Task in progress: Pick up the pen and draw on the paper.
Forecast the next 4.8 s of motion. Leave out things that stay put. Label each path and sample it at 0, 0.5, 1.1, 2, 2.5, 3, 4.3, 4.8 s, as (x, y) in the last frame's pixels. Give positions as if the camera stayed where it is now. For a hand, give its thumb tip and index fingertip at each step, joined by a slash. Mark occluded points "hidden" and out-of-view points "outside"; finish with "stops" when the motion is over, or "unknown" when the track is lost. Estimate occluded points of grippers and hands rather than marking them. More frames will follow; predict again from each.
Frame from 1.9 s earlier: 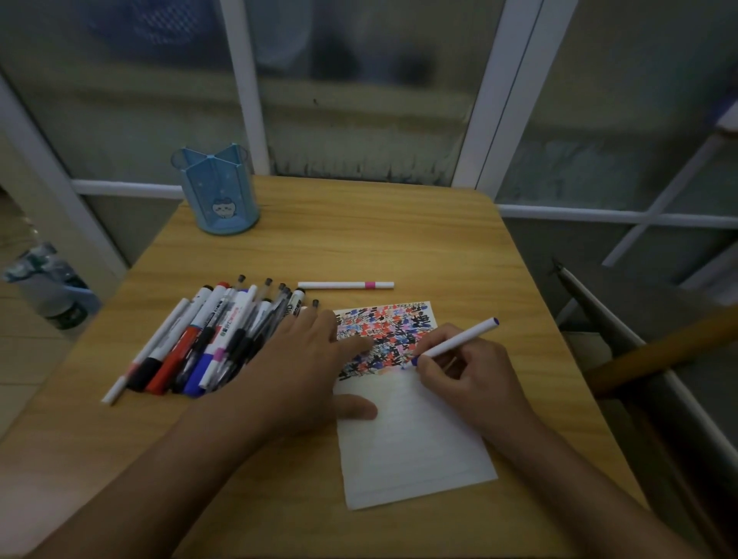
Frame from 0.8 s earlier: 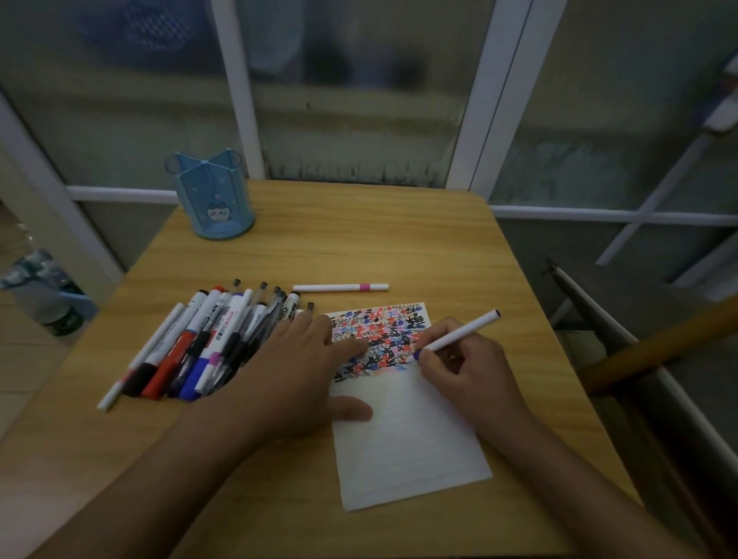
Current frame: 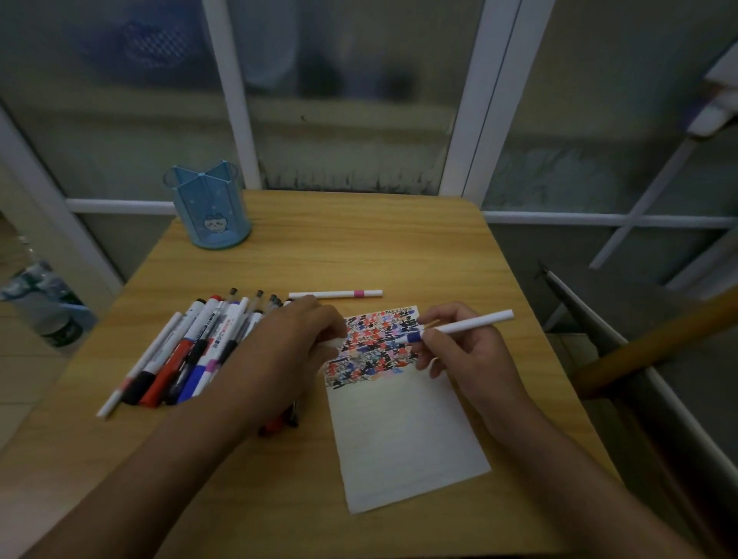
white pen with blue band: (457, 327) (422, 337) (408, 340) (371, 343) (315, 381) (308, 387) stops
white pen with pink band: (336, 294) (336, 294) (336, 294) (336, 294) (336, 294) (336, 294) (364, 306) (382, 306)
left hand: (340, 341)/(355, 324) (350, 343)/(355, 335) (360, 345)/(364, 335) (330, 341)/(334, 331) (311, 336)/(324, 324) (323, 355)/(329, 343) (350, 408)/(351, 330) (349, 408)/(352, 332)
right hand: (425, 331)/(418, 327) (404, 336)/(388, 334) (396, 342)/(394, 342) (352, 348)/(354, 342) (291, 414)/(301, 352) (327, 365)/(326, 352) (390, 311)/(383, 295) (400, 311)/(393, 295)

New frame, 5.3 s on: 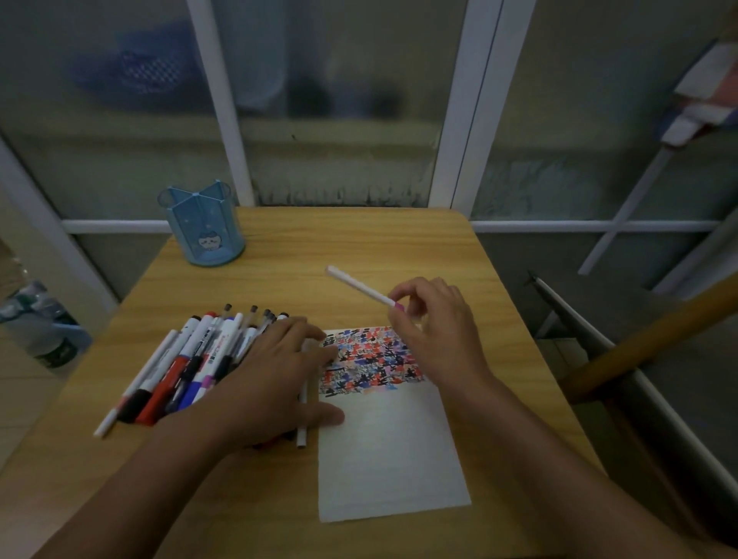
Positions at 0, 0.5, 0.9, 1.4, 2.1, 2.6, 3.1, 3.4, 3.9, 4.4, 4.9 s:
white pen with pink band: (370, 292) (395, 334) (406, 332) (450, 362) (445, 359) (449, 358) (448, 361) (449, 360) (441, 323) (405, 329) (390, 332)
left hand: (351, 408)/(350, 338) (354, 350)/(382, 329) (375, 345)/(374, 365) (376, 430)/(366, 344) (377, 434)/(366, 348) (379, 432)/(366, 351) (380, 432)/(366, 351) (379, 432)/(368, 350) (333, 344)/(351, 271) (340, 347)/(336, 264) (345, 342)/(344, 354)
right hand: (392, 307)/(390, 303) (381, 318)/(365, 341) (385, 315)/(377, 356) (415, 369)/(409, 364) (411, 375)/(407, 374) (411, 374)/(408, 374) (408, 379)/(405, 380) (412, 379)/(409, 381) (409, 327)/(401, 326) (389, 326)/(380, 331) (379, 330)/(371, 336)

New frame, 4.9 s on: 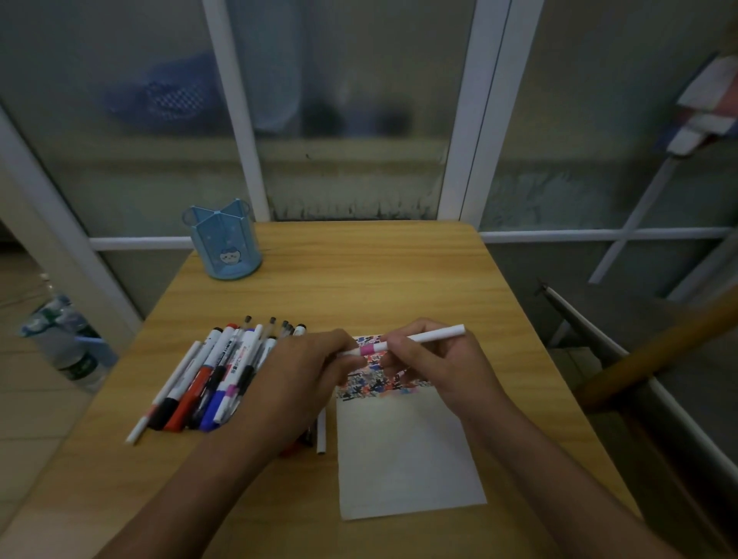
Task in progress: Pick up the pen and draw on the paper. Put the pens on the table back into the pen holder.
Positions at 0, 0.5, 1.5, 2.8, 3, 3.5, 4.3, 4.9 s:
white pen with pink band: (405, 341) (398, 339) (336, 410) (336, 410) (336, 410) (336, 410) (341, 398) (444, 264)
blue translucent pen holder: (224, 240) (224, 240) (224, 240) (380, 304) (396, 330) (393, 328) (387, 333) (387, 333)
left hand: (362, 351)/(361, 362) (355, 354)/(353, 367) (227, 284)/(212, 239) (393, 321)/(362, 281) (413, 349)/(381, 309) (406, 359)/(372, 313) (321, 327)/(353, 300) (352, 330)/(360, 315)
right hand: (395, 340)/(387, 345) (381, 342)/(374, 345) (348, 340)/(367, 371) (424, 343)/(428, 315) (429, 348)/(437, 317) (388, 398)/(385, 392) (350, 414)/(320, 416) (471, 244)/(468, 235)

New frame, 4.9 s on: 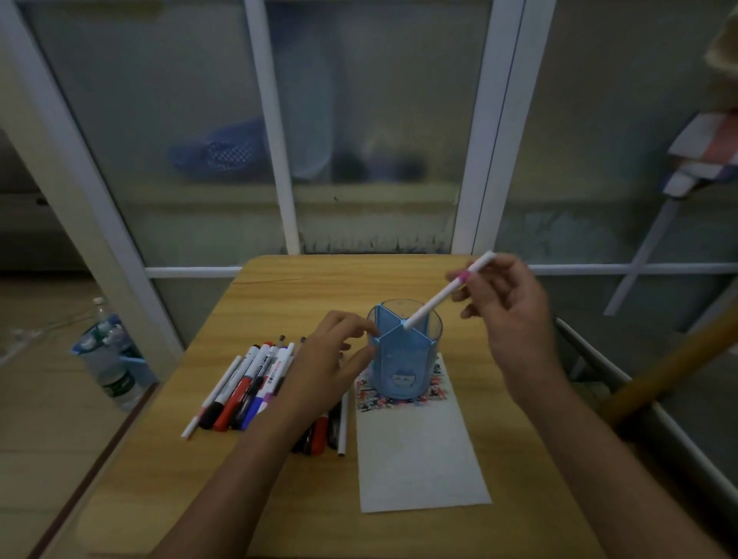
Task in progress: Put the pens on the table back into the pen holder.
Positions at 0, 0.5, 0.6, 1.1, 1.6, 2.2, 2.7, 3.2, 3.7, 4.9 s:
white pen with blue band: (344, 417) (344, 417) (344, 417) (344, 417) (345, 407) (440, 308) (436, 300) (396, 344) (392, 344) hidden
white pen with pink band: (449, 290) (403, 338) (399, 344) (371, 312) stops
blue translucent pen holder: (404, 350) (404, 350) (404, 350) (404, 350) (404, 350) (404, 350) (404, 350) (404, 350) (404, 350) (404, 335)
black gel pen: (334, 424) (334, 424) (334, 424) (334, 424) (334, 424) (334, 424) (334, 424) (334, 424) (334, 424) (372, 358)
left hand: (373, 347)/(379, 334) (375, 347)/(380, 334) (374, 348)/(380, 333) (367, 346)/(377, 329) (358, 349)/(377, 325) (367, 350)/(381, 332) (371, 347)/(385, 338) (378, 335)/(388, 338) (366, 335)/(383, 332) (348, 317)/(364, 301)
right hand: (470, 275)/(468, 267) (401, 327)/(407, 318) (397, 336)/(400, 319) (352, 434)/(334, 427) (349, 431)/(331, 438) (460, 280)/(462, 257) (459, 275)/(461, 255) (400, 329)/(400, 312) (396, 338)/(411, 329) (376, 331)/(363, 331)

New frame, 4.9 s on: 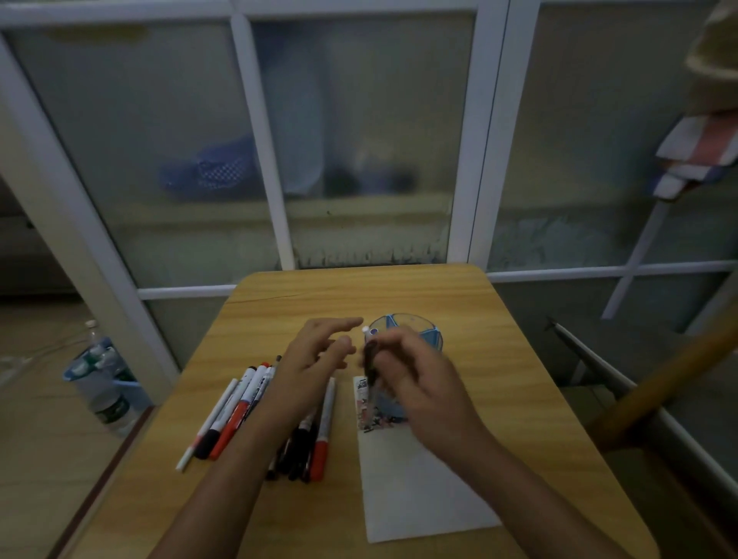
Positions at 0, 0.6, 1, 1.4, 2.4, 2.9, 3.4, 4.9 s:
black gel pen: (372, 380) (453, 300) (410, 327) (395, 348) (393, 354) stops
red-capped white marker: (324, 429) (324, 429) (324, 429) (324, 429) (332, 447) (393, 365) (472, 294) (408, 361)
left hand: (345, 336)/(361, 319) (386, 370)/(375, 322) (379, 365)/(378, 325) (364, 355)/(373, 335) (354, 358)/(372, 331) (371, 360)/(374, 330) (396, 372)/(375, 325) (363, 357)/(367, 321)
right hand: (375, 351)/(361, 352) (476, 276)/(473, 255) (423, 305)/(417, 290) (394, 357)/(398, 307) (338, 453)/(319, 448) (411, 343)/(402, 324) (504, 275)/(502, 266) (349, 444)/(333, 434)

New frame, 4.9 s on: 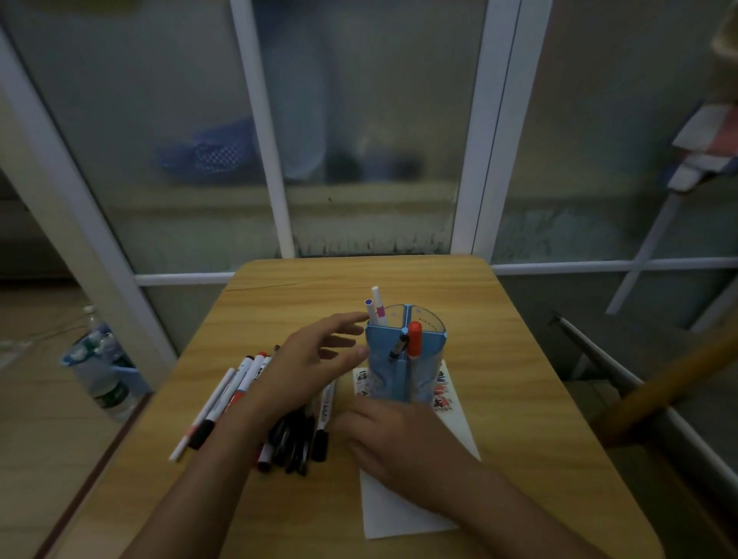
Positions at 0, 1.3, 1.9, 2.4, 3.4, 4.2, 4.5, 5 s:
black-capped white marker: (324, 420) (487, 304) (419, 321) (415, 313) (402, 319) stops
black gel pen: (307, 438) (307, 438) (307, 438) (307, 438) (307, 438) (322, 459) (331, 419) (426, 353)
left hand: (364, 349)/(368, 312) (366, 347)/(374, 327) (367, 348)/(376, 327) (367, 347)/(376, 328) (349, 339)/(369, 321) (348, 344)/(369, 325) (350, 347)/(371, 326) (356, 348)/(361, 320)
right hand: (347, 438)/(331, 427) (520, 281)/(539, 254) (420, 326)/(417, 313) (415, 320)/(418, 299) (374, 397)/(375, 395) (331, 454)/(312, 454) (334, 418)/(320, 416) (442, 330)/(438, 301)

